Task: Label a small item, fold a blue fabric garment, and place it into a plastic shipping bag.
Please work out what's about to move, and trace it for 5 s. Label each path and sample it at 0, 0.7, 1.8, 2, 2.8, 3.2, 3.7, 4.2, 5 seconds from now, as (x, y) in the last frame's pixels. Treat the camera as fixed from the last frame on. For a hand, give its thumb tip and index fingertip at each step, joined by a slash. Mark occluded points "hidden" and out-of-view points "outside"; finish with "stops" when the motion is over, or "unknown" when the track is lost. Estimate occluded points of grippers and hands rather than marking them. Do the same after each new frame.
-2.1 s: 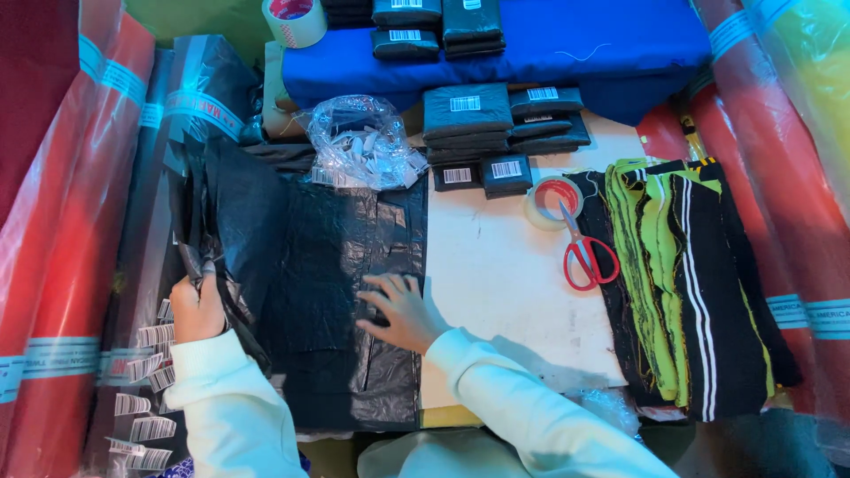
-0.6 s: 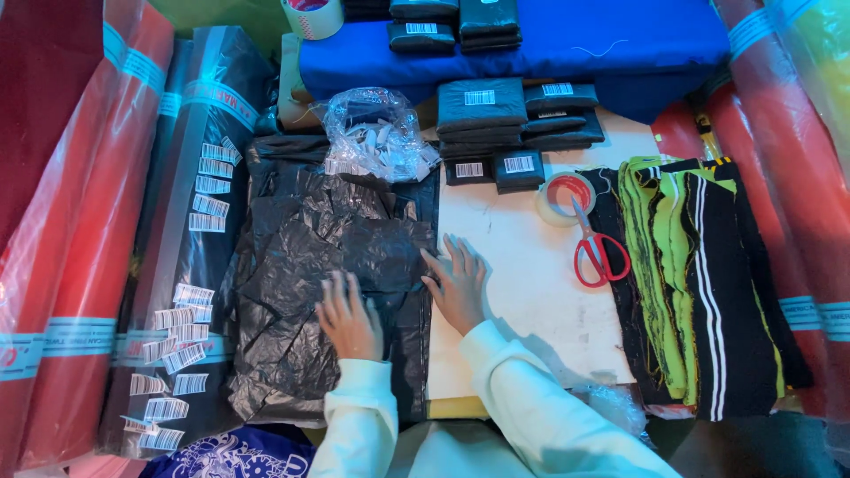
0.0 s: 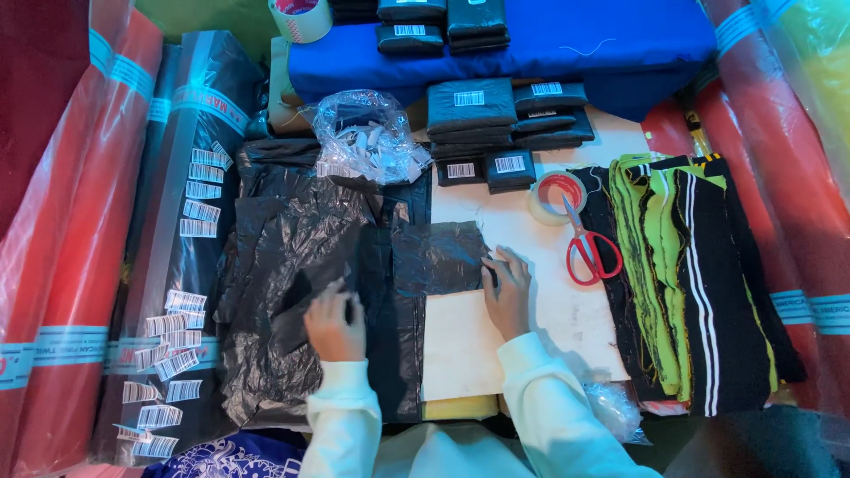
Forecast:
small black plastic sheet: (438, 258) (447, 279) (527, 237) (578, 229) (521, 257) (539, 252) (546, 241) (529, 255) (530, 240)
large black plastic sheet: hidden (335, 273) (378, 276) (456, 295) (460, 309) hidden hidden hidden hidden
black plastic sheet: hidden hidden hidden hidden (320, 268) (456, 303) (469, 304) (462, 306) (460, 304)
left hand: (355, 298)/(351, 300) (409, 302)/(393, 274) (429, 312)/(434, 277) (521, 352)/(525, 318) (368, 285)/(364, 269) (496, 355)/(508, 339) (445, 328)/(443, 295) (450, 309)/(448, 285) (447, 308)/(447, 280)
right hand: (487, 268)/(483, 260) (468, 276)/(494, 271) (532, 244)/(560, 251) (599, 255)/(589, 241) (533, 272)/(536, 270) (553, 268)/(561, 265) (579, 267)/(577, 269) (560, 284)/(594, 247) (520, 325)/(520, 312)

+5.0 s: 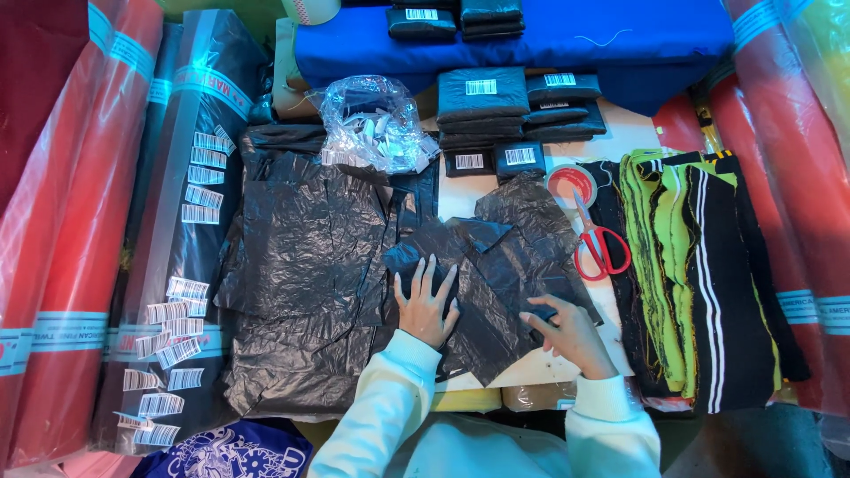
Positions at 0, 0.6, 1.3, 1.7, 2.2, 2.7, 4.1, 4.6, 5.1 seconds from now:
blue fabric strip with white stripes: hidden hidden hidden hidden (665, 212) (665, 226) (624, 211) (484, 277) (466, 288)
bunch of green and black fabric strips: (709, 279) (709, 279) (709, 279) (713, 255) (737, 228) (752, 232) (713, 288) stops
black plastic sheet: (467, 297) (467, 297) (467, 297) (467, 297) (475, 292) (478, 342) stops
left hand: (455, 299)/(455, 270) (457, 296)/(453, 274) (456, 297)/(457, 272) (457, 297)/(457, 269) (499, 275)/(497, 246) (665, 327)/(678, 294) (587, 173)/(598, 171) (417, 231)/(409, 262) (386, 286)/(368, 261)
right hand: (529, 317)/(528, 303) (482, 259)/(476, 239) (486, 276)/(480, 252) (636, 204)/(694, 183) (736, 207)/(735, 200) (769, 214)/(761, 209) (590, 273)/(615, 253) (555, 290)/(548, 279) (478, 295)/(490, 283)

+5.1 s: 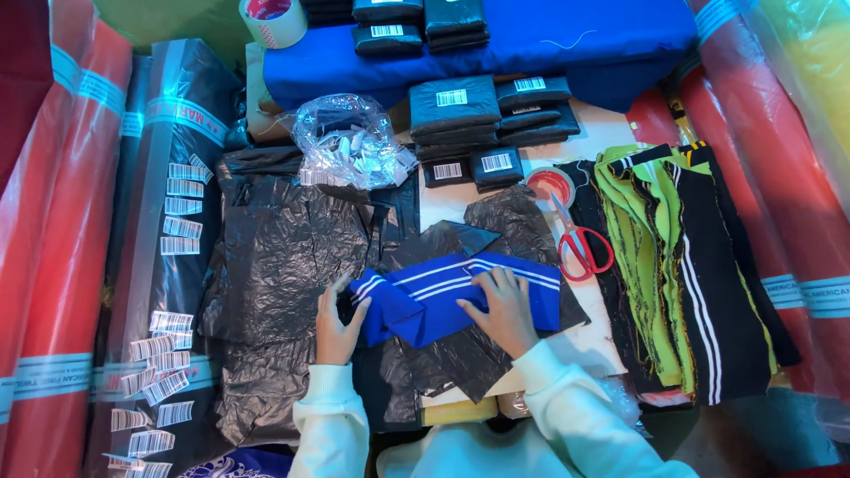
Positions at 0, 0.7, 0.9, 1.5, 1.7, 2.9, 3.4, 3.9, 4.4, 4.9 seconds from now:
blue fabric strip with white stripes: (452, 295) (461, 295) (469, 294) (466, 294) (468, 296) (476, 309) (473, 309) (488, 292) (506, 301) (470, 309)
left hand: (368, 300)/(348, 275) (377, 308)/(348, 293) (396, 320)/(364, 309) (363, 328)/(365, 315) (364, 318)/(368, 313) (368, 308)/(371, 305) (368, 304)/(370, 308) (376, 299)/(368, 293) (428, 335)/(415, 298) (425, 310)/(441, 311)
right hand: (462, 301)/(473, 288) (513, 278)/(519, 281) (546, 282)/(554, 288) (561, 283)/(567, 290) (560, 288)/(567, 293) (579, 299)/(583, 285) (565, 296)/(575, 292) (601, 270)/(612, 271) (600, 272)/(614, 272) (497, 295)/(504, 291)

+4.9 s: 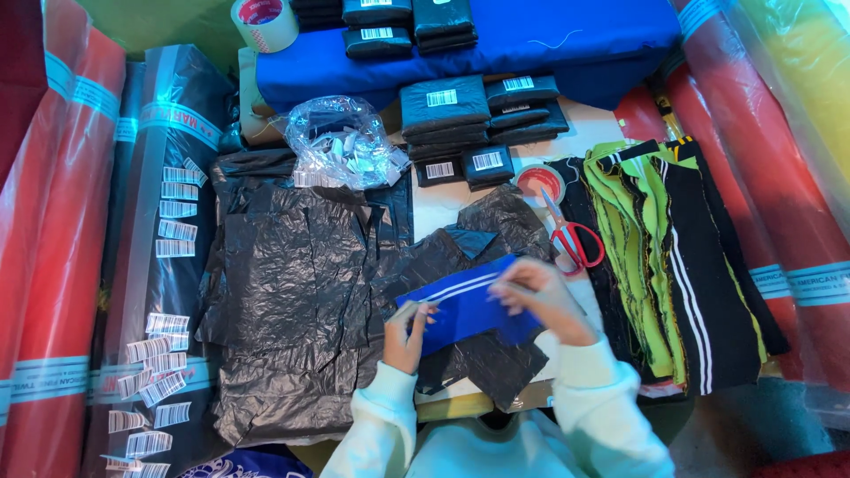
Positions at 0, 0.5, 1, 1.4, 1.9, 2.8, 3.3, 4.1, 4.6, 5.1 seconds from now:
blue fabric strip with white stripes: (467, 304) (459, 306) (453, 308) (453, 309) (474, 302) (473, 293) (459, 303) (451, 306) (447, 305) (450, 321)
left hand: (423, 306)/(439, 306) (421, 301)/(429, 318) (398, 309)/(401, 313) (407, 315)/(389, 302) (434, 308)/(435, 297) (477, 315)/(472, 276) (450, 323)/(443, 295) (433, 314)/(425, 316) (443, 317)/(431, 287) (438, 312)/(413, 282)
right hand: (493, 288)/(500, 284) (507, 292)/(512, 287) (493, 300)/(491, 271) (489, 298)/(494, 266) (512, 290)/(519, 287) (504, 304)/(502, 284) (478, 324)/(465, 305) (435, 354)/(435, 330) (445, 313)/(438, 287) (457, 311)/(462, 300)

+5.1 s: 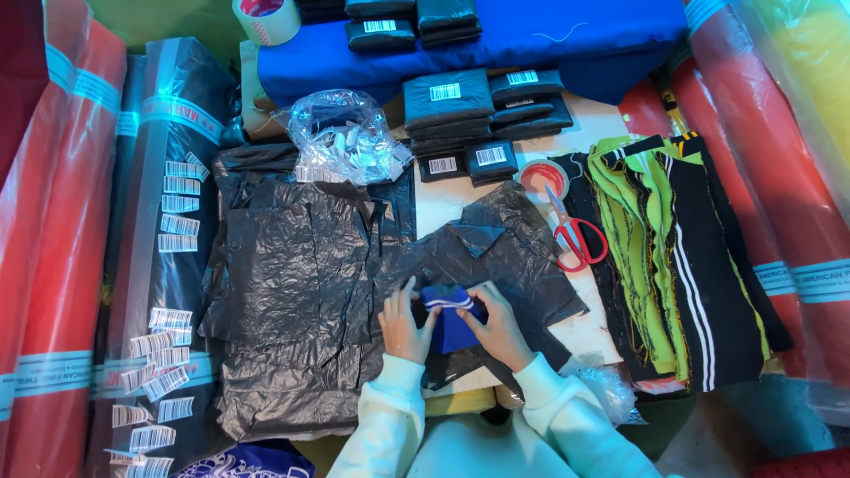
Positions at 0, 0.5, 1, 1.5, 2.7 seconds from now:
blue fabric strip with white stripes: (450, 319) (454, 312) (466, 304) (484, 305) (470, 313)
left hand: (437, 310)/(413, 280) (457, 322)/(453, 298) (446, 304)/(453, 293) (489, 320)/(480, 293) (469, 350)/(453, 293)
right hand: (457, 309)/(462, 298) (470, 320)/(456, 290) (474, 303)/(480, 278) (491, 288)/(498, 287) (488, 338)/(468, 318)

